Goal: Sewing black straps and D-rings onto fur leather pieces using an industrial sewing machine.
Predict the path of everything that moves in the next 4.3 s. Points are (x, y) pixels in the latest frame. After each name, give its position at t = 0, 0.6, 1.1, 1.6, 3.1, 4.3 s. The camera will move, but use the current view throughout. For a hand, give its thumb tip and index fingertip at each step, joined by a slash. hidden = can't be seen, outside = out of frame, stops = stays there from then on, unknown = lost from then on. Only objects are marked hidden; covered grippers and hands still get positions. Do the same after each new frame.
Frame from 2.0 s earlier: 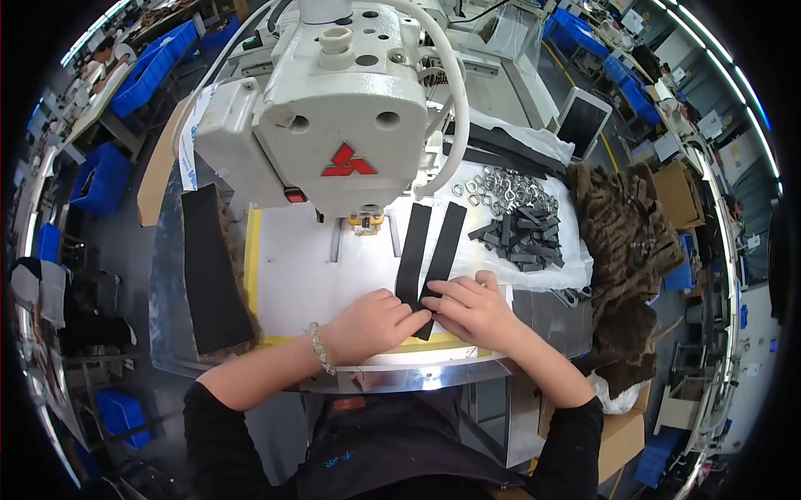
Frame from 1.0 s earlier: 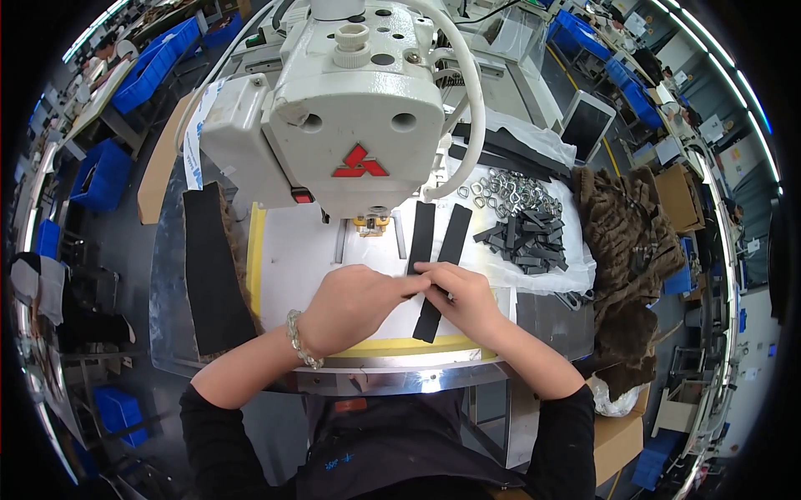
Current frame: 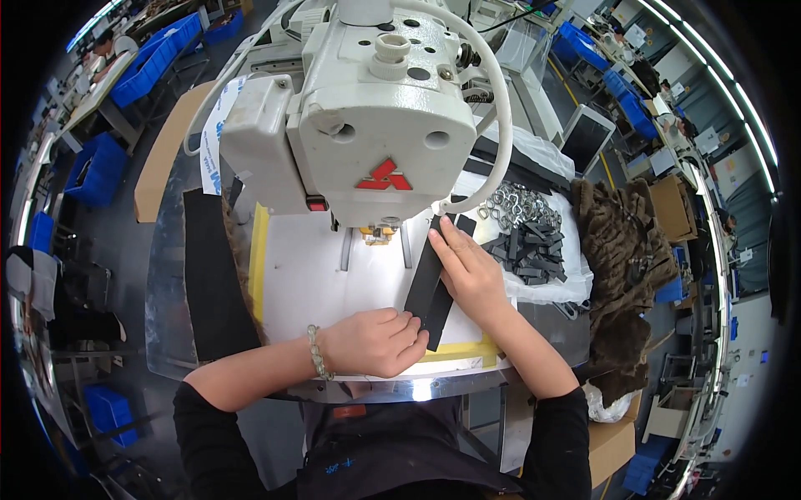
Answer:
long black strap: (425, 275) (402, 262) (379, 240) stops
brown fur leather piece: (218, 275) (218, 275) (218, 275) (218, 275) (218, 258) (348, 339)
left hand: (405, 339)/(418, 332) (393, 315)/(408, 303) (379, 278)/(390, 258) (397, 303)/(400, 258) (230, 252)/(250, 216) (336, 288)/(336, 300)
right hand: (449, 262)/(432, 230) (431, 249)/(409, 216) (446, 270)/(430, 253) (455, 276)/(436, 262) (446, 296)/(437, 289) (407, 338)/(376, 330)

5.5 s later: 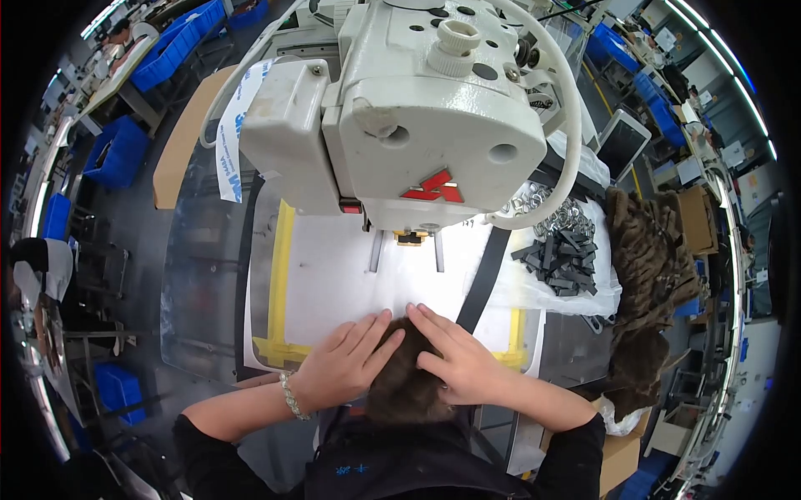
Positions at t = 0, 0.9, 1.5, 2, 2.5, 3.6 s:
brown fur leather piece: (405, 375) (403, 367) (409, 336) stops
left hand: (371, 361)/(390, 329) (384, 355)/(396, 334) (394, 272)/(400, 259) (390, 268)/(398, 256) (383, 270)/(392, 259) (378, 280)/(391, 256)
right hand: (440, 376)/(428, 362) (426, 359)/(428, 359) (426, 285)/(429, 279) (427, 282)/(429, 275) (430, 283)/(428, 275) (443, 286)/(428, 255)

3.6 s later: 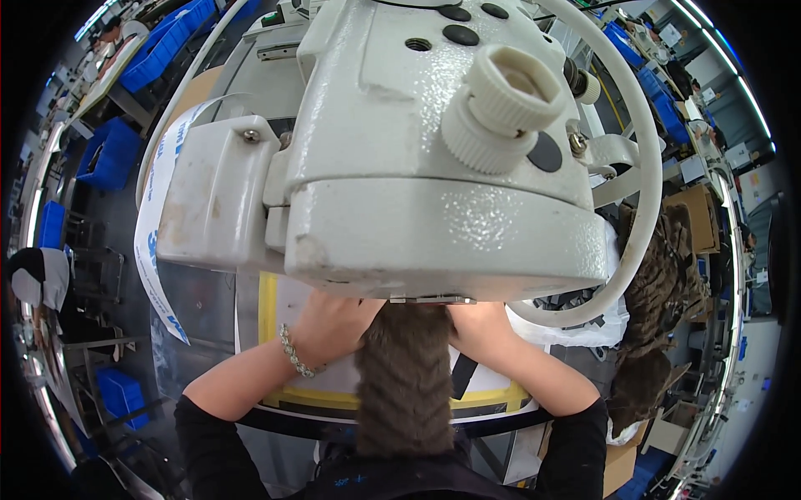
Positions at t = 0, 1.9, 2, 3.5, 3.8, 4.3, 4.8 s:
brown fur leather piece: (404, 375) (404, 375) (404, 373) (386, 384) (386, 384) (382, 385) (398, 372)
left hand: (373, 313)/(387, 286) (377, 300)/(383, 288) (376, 300)/(383, 288) (386, 310)/(412, 295) (402, 315)/(425, 303) (387, 315)/(410, 303) (392, 345)/(418, 309)
right hand: (443, 316)/(428, 286) (442, 308)/(427, 293) (441, 309)/(428, 296) (410, 355)/(413, 334) (414, 354)/(419, 339) (407, 354)/(416, 340) (485, 329)/(481, 305)

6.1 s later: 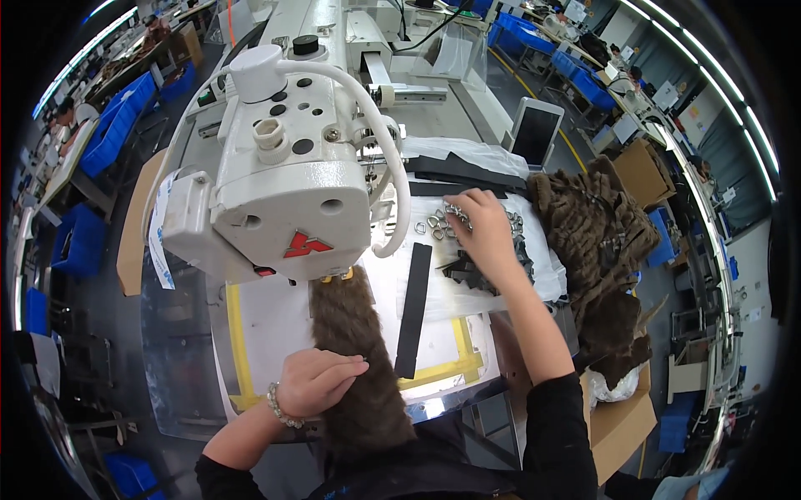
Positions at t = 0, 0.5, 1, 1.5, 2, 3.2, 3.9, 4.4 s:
metal D-ring: hidden (458, 220) (450, 236) (372, 333) (363, 336) (353, 339) (347, 319) (357, 281)
small black loop tab: hidden hidden (378, 368) (371, 369) (357, 349) (355, 348) (348, 322) (367, 280)
left hand: (354, 371)/(361, 369) (358, 369)/(368, 364) (366, 381)/(368, 377) (356, 392)/(360, 384) (349, 376)/(353, 367) (349, 369)/(347, 366) (339, 342)/(343, 332) (331, 322)/(325, 324)
right hand: (452, 218)/(452, 209) (463, 220)/(459, 212) (453, 244)/(445, 236) (375, 342)/(373, 332) (368, 341)/(370, 336) (365, 339)/(357, 333) (356, 331)/(350, 321) (365, 289)/(365, 279)

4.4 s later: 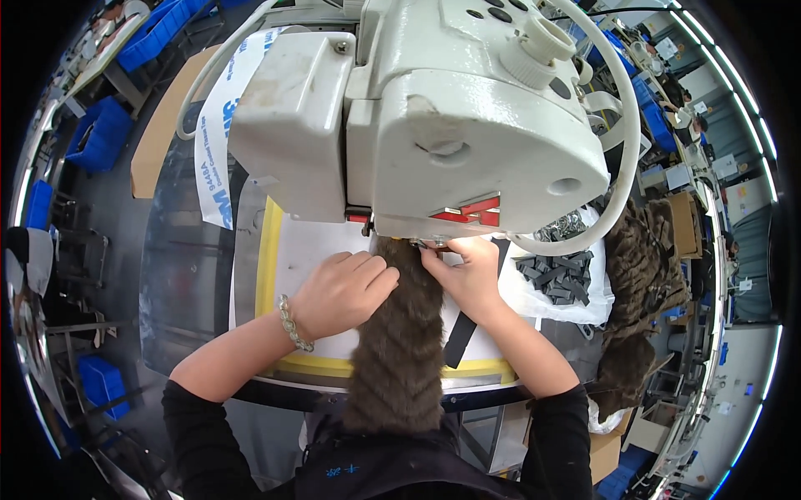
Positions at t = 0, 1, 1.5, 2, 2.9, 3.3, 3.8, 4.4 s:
small black loop tab: (433, 246) (414, 248) (415, 243) hidden hidden hidden hidden hidden
left hand: (382, 284)/(378, 286) (390, 269)/(383, 254) (393, 265)/(399, 237) (396, 264)/(391, 246) (395, 264)/(394, 247) (395, 255)/(390, 246) (386, 277)/(409, 249) (385, 276)/(404, 247)

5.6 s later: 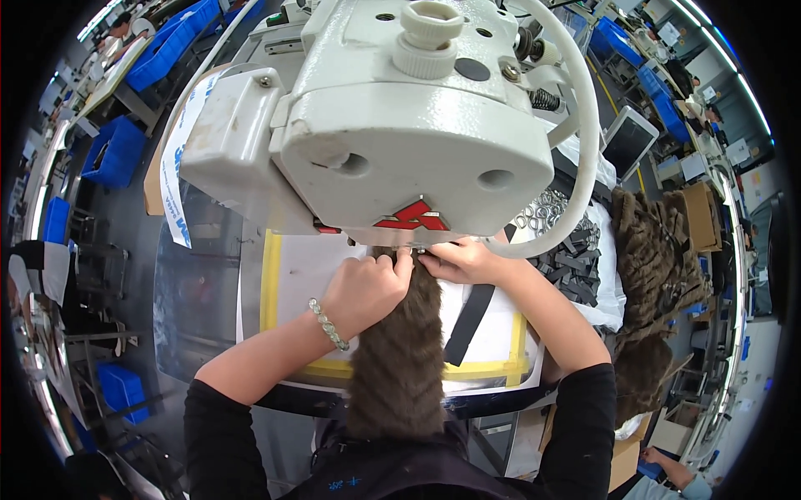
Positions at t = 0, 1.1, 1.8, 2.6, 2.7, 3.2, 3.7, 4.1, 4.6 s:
long black strap: hidden hidden hidden (417, 290) (416, 290) (419, 314) (619, 398) (564, 378) hidden
brown fur leather piece: (398, 344) (398, 344) (398, 344) (403, 385) (402, 383) (409, 406) (563, 441) (609, 405) (627, 421)
metal D-ring: (408, 251) (406, 252) (404, 259) (413, 360) (413, 358) hidden hidden hidden hidden
small black loop tab: hidden hidden (404, 248) (414, 345) (414, 343) (421, 389) hidden hidden hidden
left hand: (392, 273)/(401, 247) (394, 289)/(400, 255) (367, 358)/(353, 294) (403, 374)/(402, 295) (401, 369)/(401, 293) (411, 431)/(421, 329) (505, 458)/(516, 439) (520, 460)/(547, 427) (442, 387)/(463, 377)
right hand: (425, 260)/(424, 246) (446, 288)/(437, 276) (462, 312)/(459, 281) (424, 358)/(423, 351) (425, 352)/(423, 346) (410, 409)/(419, 387) (623, 431)/(640, 422) (652, 398)/(661, 398) (672, 403)/(682, 399)

